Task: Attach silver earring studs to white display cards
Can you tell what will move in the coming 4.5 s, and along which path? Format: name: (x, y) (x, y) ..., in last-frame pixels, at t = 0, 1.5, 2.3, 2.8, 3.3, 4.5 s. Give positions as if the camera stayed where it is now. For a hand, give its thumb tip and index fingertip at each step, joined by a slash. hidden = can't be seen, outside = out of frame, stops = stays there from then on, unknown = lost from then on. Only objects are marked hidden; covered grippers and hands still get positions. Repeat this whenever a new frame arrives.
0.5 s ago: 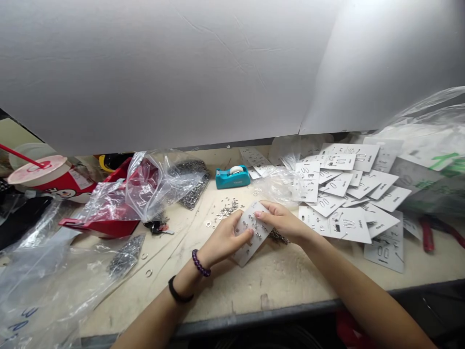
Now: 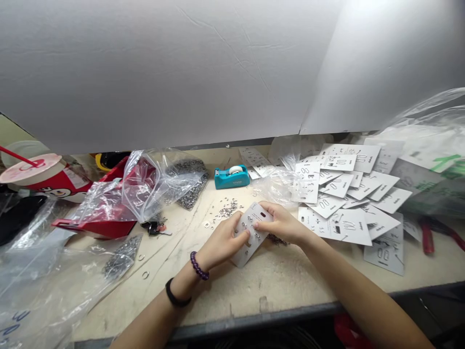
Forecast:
white earring display card: (251, 234) (243, 231) (246, 216) (300, 171) (258, 202) (244, 215)
left hand: (249, 230)/(248, 230) (241, 218)/(243, 213) (235, 208)/(243, 205) (238, 212)/(242, 212) (244, 212)/(249, 208) (247, 226)/(249, 218)
right hand: (254, 225)/(254, 220) (253, 224)/(248, 222) (260, 205)/(256, 204) (319, 174)/(317, 170) (274, 195)/(269, 193) (256, 212)/(253, 210)

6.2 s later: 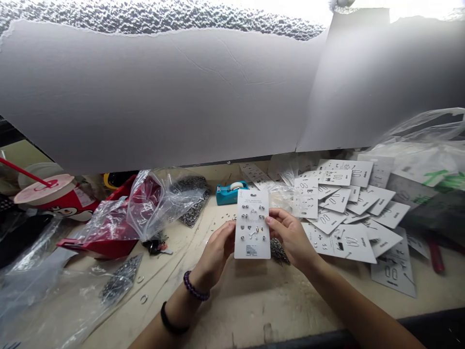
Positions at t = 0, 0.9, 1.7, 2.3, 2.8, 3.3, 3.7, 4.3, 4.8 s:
white earring display card: (253, 224) (250, 229) (268, 224) (255, 237) (255, 240) (257, 236) (257, 237) (257, 231) (251, 224)
left hand: (237, 222)/(247, 225) (246, 229)/(246, 237) (246, 237)/(249, 235) (251, 245)/(254, 239) (248, 242)/(253, 238) (246, 239)/(250, 237) (247, 239)/(251, 235) (236, 233)/(235, 213) (237, 225)/(238, 220)
right hand: (266, 216)/(260, 215) (256, 234)/(266, 202) (282, 224)/(252, 212) (263, 240)/(246, 224) (261, 242)/(246, 230) (265, 237)/(248, 226) (264, 237)/(248, 227) (272, 232)/(249, 220) (266, 228)/(252, 220)

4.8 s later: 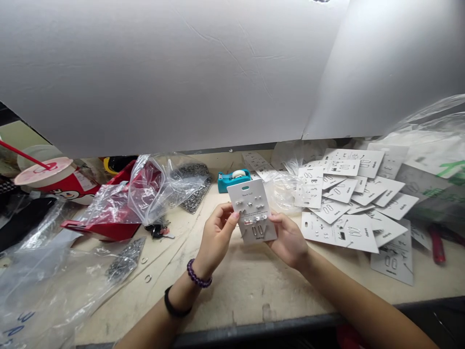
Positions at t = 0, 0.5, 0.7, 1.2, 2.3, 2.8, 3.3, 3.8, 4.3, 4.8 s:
white earring display card: (252, 211) (243, 204) (243, 206) (243, 203) (270, 175) (251, 211) (265, 183) (259, 157) stops
white earring display card: (309, 186) (309, 186) (309, 186) (309, 186) (309, 186) (309, 186) (309, 186) (309, 186) (308, 188) (336, 186)
left hand: (238, 212)/(240, 207) (232, 207)/(232, 202) (233, 207)/(233, 200) (236, 209)/(232, 198) (233, 211)/(234, 202) (233, 210)/(239, 204) (234, 214)/(239, 213) (215, 234)/(225, 228) unknown
right hand: (268, 216)/(254, 207) (259, 216)/(252, 211) (258, 217)/(251, 207) (258, 218)/(250, 210) (274, 203)/(271, 191) (279, 216)/(279, 217) (278, 186)/(277, 182) (282, 163)/(280, 156) (313, 190)/(333, 202) (342, 182)/(347, 192)

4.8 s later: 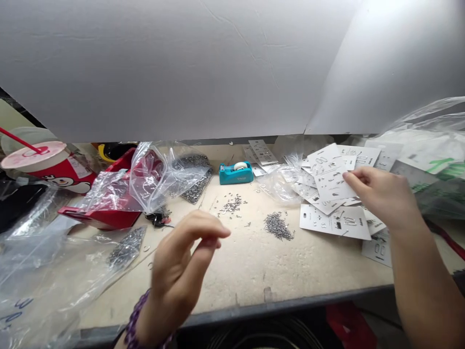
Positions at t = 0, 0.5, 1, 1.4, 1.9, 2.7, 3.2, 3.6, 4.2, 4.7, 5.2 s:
white earring display card: (335, 178) (267, 171) (242, 199) (234, 228) (234, 228) (234, 228) (234, 228) (234, 228) (234, 228) (238, 228) (252, 198)
left hand: (211, 237)/(225, 237) (244, 198)/(247, 189) (231, 200)/(240, 201) (221, 176)/(228, 179) (230, 164)/(225, 169) (221, 168)/(216, 171) (216, 151)/(216, 155) (236, 181)/(251, 182) (229, 202)/(246, 193) (224, 208)/(213, 216) (251, 214)/(245, 198)
right hand: (341, 174)/(345, 185) (285, 188)/(282, 187) (266, 191)/(267, 172) (250, 205)/(245, 204) (242, 183)/(240, 160) (243, 183)/(243, 167) (242, 182)/(239, 159) (247, 186)/(242, 190) (251, 204)/(249, 203) (250, 215)/(251, 209) (260, 195)/(265, 194)

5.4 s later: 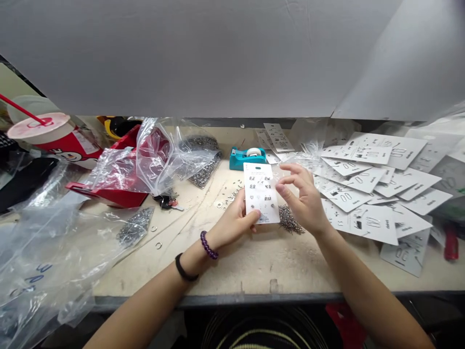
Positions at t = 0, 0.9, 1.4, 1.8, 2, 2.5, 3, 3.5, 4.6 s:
white earring display card: (261, 193) (261, 194) (248, 181) (249, 188) (253, 207) stops
left hand: (265, 211)/(261, 192) (261, 208)/(260, 194) (258, 197)/(250, 187) (258, 208)/(247, 184) (235, 199)/(240, 180) (243, 148)/(238, 150) (243, 154)/(236, 154) (231, 150)/(222, 148) (260, 188)/(259, 193)
right hand: (276, 189)/(275, 191) (263, 207)/(266, 211) (260, 203)/(257, 194) (256, 212)/(255, 202) (264, 227)/(257, 214) (253, 165)/(253, 145) (253, 167)/(253, 149) (254, 168)/(257, 144) (264, 189)/(262, 192)

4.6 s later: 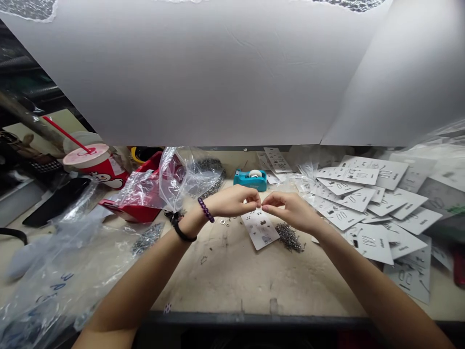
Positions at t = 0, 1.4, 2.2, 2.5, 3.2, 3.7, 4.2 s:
left hand: (259, 206)/(259, 210) (252, 214)/(251, 198) (255, 217)/(260, 211) (252, 218)/(257, 207) (260, 217)/(258, 207) (257, 216)/(256, 216) (258, 218)/(256, 215)
right hand: (263, 207)/(261, 209) (266, 219)/(264, 209) stops

